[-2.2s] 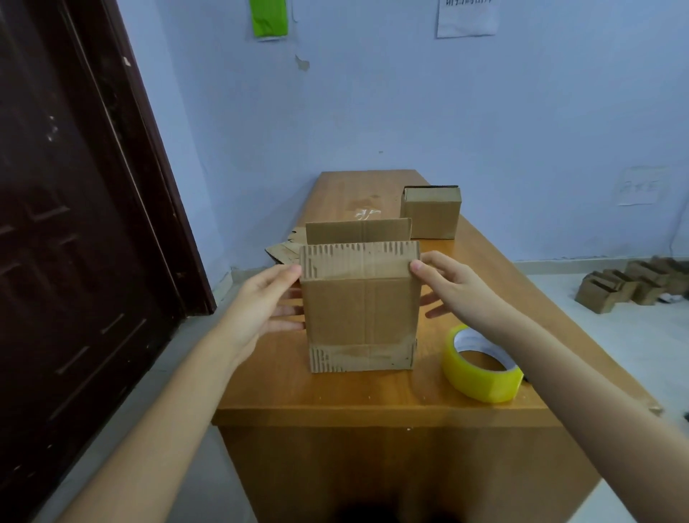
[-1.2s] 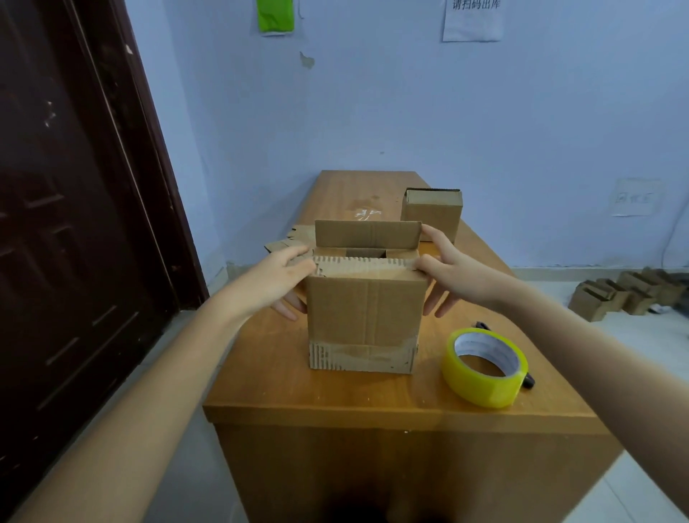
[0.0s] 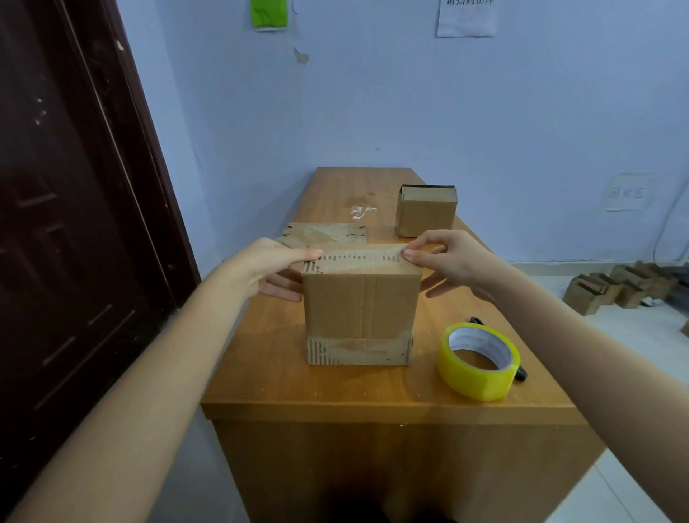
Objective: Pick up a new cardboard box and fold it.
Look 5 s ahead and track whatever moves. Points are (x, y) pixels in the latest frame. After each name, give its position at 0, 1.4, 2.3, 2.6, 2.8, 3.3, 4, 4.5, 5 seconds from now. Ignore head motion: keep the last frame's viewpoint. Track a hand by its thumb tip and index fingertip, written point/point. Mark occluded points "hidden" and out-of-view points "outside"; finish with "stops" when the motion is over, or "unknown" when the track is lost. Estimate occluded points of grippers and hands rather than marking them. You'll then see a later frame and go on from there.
cardboard box with striped flap edges: (361, 304) (364, 285) (361, 319) (362, 326) (355, 322) (359, 319) (360, 321) stops
left hand: (326, 259)/(313, 266) (328, 341)/(321, 293) (329, 367)/(312, 328) (338, 349)/(310, 319) (316, 297)/(310, 298) (289, 256)/(291, 269) (298, 271)/(314, 283) (309, 293)/(305, 264) (315, 288)/(317, 251)
right hand: (402, 249)/(403, 252) (405, 329)/(408, 270) (397, 326)/(397, 275) (399, 337)/(399, 294) (387, 337)/(393, 278) (393, 279)/(390, 282) (397, 294)/(384, 279) (392, 301)/(411, 261) (393, 295)/(394, 266)

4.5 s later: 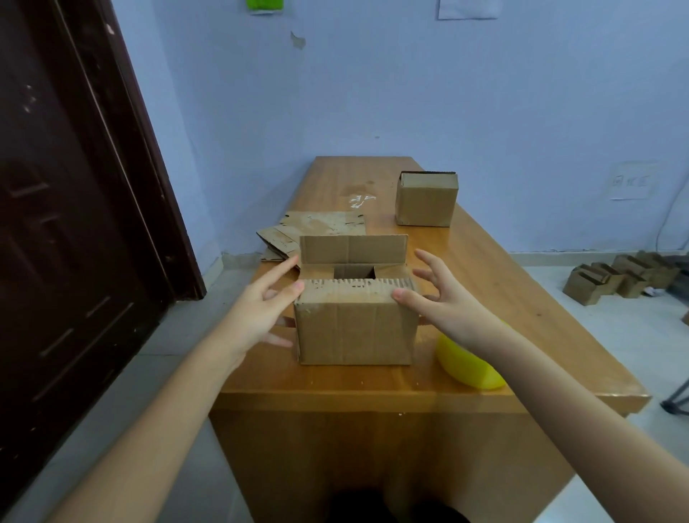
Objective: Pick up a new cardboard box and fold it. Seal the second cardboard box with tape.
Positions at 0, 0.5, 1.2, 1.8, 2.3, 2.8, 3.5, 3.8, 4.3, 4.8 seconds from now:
cardboard box with striped flap edges: (355, 315) (356, 313) (366, 313) (370, 313) (380, 314) (381, 313) (382, 322) (374, 319) stops
yellow tape roll: (472, 361) (472, 361) (472, 361) (472, 361) (481, 350) (510, 331) (381, 222) (366, 232) (366, 233) (360, 233)
left hand: (304, 280)/(299, 250) (310, 275)/(312, 236) (332, 272)/(346, 262) (355, 289)/(359, 269) (348, 288)/(359, 275) (352, 289)/(361, 276) (353, 283)/(359, 266) (307, 257)/(336, 251) (330, 236)/(332, 241) (315, 239)/(327, 255)
right hand: (390, 287)/(410, 246) (391, 281)/(392, 251) (361, 300)/(366, 262) (366, 306)/(365, 261) (473, 328)/(475, 304) (479, 351)/(504, 280) (392, 222)/(395, 227) (383, 224)/(393, 233) (381, 218)/(386, 235) (371, 246)/(376, 236)

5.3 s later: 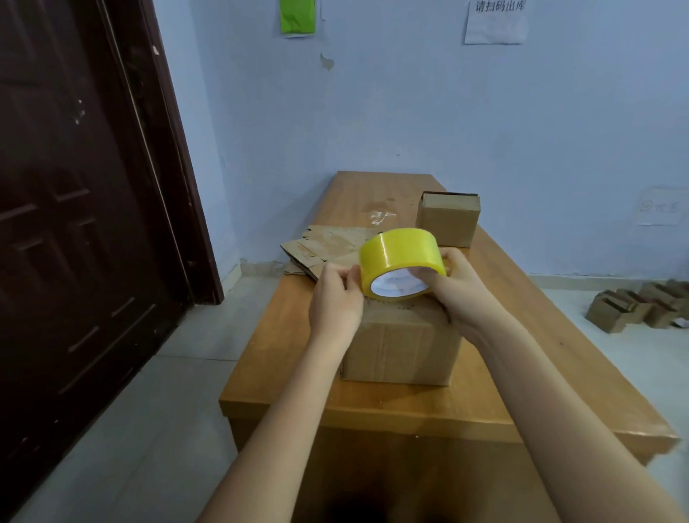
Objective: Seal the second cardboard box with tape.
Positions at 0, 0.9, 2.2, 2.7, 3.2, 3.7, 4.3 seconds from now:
cardboard box with striped flap edges: (398, 339) (398, 339) (398, 339) (398, 339) (398, 339) (398, 339) (382, 341)
yellow tape roll: (402, 263) (394, 271) (403, 272) (402, 273) (401, 273) (402, 273) (382, 271)
left hand: (349, 259)/(351, 274) (336, 278)/(339, 278) (330, 291)/(338, 309) (317, 275)/(319, 293) (332, 291)/(332, 316) (330, 329)/(326, 330) (331, 303)/(305, 271)
right hand: (403, 264)/(419, 252) (412, 256)/(417, 245) (425, 262)/(415, 247) (424, 263)/(416, 254) (420, 259)/(414, 251) (417, 254)/(416, 258) (393, 265)/(402, 254)

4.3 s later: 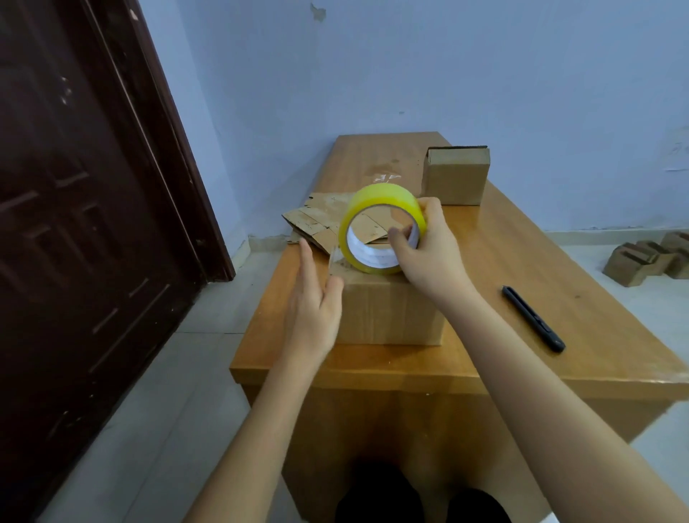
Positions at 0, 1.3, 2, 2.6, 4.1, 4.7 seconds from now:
cardboard box with striped flap edges: (386, 302) (375, 304) (379, 298) (368, 302) (376, 302) (375, 298)
yellow tape roll: (381, 229) (371, 229) (405, 230) (415, 237) (427, 232) (478, 271)
left hand: (331, 266)/(302, 236) (355, 278)/(331, 251) (355, 275)/(338, 236) (336, 240)/(327, 221) (373, 270)/(358, 237) (373, 273)/(359, 238)
right hand: (394, 223)/(403, 210) (386, 211)/(391, 215) (425, 228)/(423, 227) (432, 244)/(444, 251) (440, 241)/(439, 233) (499, 269)/(504, 272)

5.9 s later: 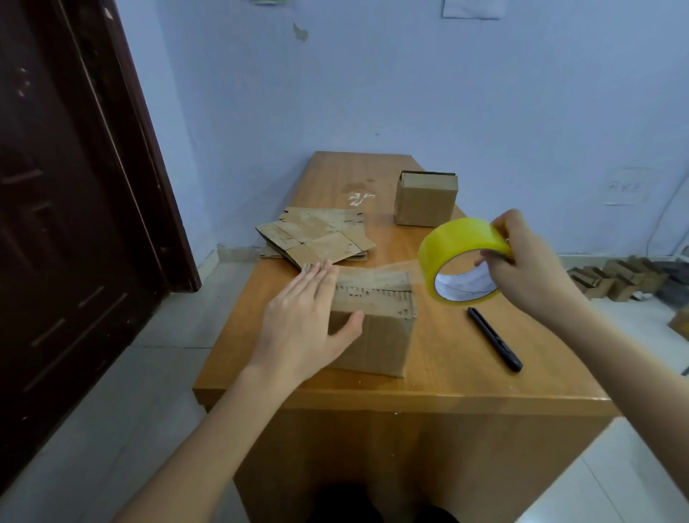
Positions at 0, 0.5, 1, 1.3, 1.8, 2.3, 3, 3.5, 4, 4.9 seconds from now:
cardboard box with striped flap edges: (358, 320) (360, 321) (355, 320) (341, 314) (340, 319) (335, 319) (333, 319) (338, 319) stops
yellow tape roll: (464, 261) (454, 309) (453, 305) (445, 303) (441, 304) (437, 307) (440, 315) (449, 333) (446, 337) (444, 322)
left hand: (361, 306)/(333, 268) (368, 306)/(337, 238) (392, 322)/(382, 265) (422, 334)/(403, 259) (386, 329)/(343, 263) (420, 330)/(399, 248) (410, 331)/(402, 257) (417, 326)/(409, 253) (415, 322)/(405, 255) (409, 325)/(398, 256)
right hand: (493, 250)/(493, 239) (471, 314)/(474, 311) (468, 308)/(472, 307) (467, 312)/(466, 302) (461, 305)/(462, 299) (439, 313)/(454, 310) (414, 269)/(423, 290) (415, 284)/(432, 307) (400, 285)/(420, 306) (402, 271)/(401, 253)

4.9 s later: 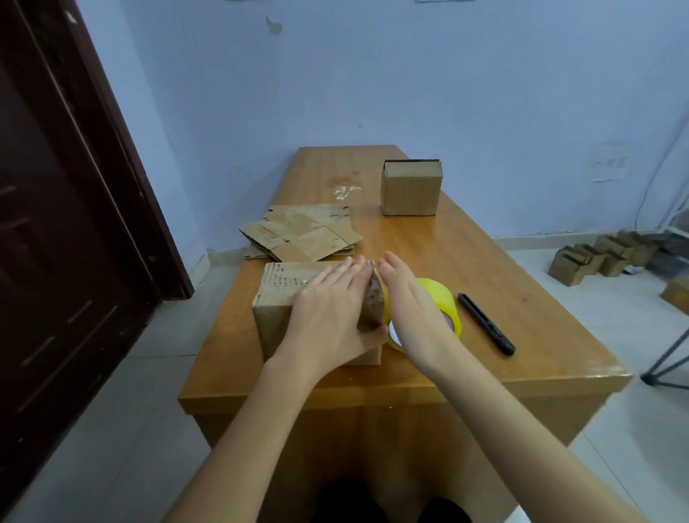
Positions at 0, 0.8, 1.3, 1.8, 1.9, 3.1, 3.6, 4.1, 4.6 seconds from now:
black utility knife: (487, 324) (487, 324) (487, 324) (487, 324) (483, 320) (438, 274) (420, 291) (408, 298) (416, 310)
left hand: (395, 317)/(379, 247) (382, 304)/(374, 244) (371, 305)/(374, 248) (385, 321)/(375, 244) (389, 322)/(376, 244) (392, 317)/(377, 239) (393, 318)/(381, 238) (392, 316)/(378, 238) (390, 312)/(374, 237)
right hand: (382, 262)/(382, 243) (354, 294)/(364, 264) (349, 301)/(369, 261) (400, 311)/(398, 265) (464, 289)/(464, 266) (456, 294)/(445, 275) (424, 298)/(417, 295) (409, 292)/(407, 290) (420, 307)/(414, 307)

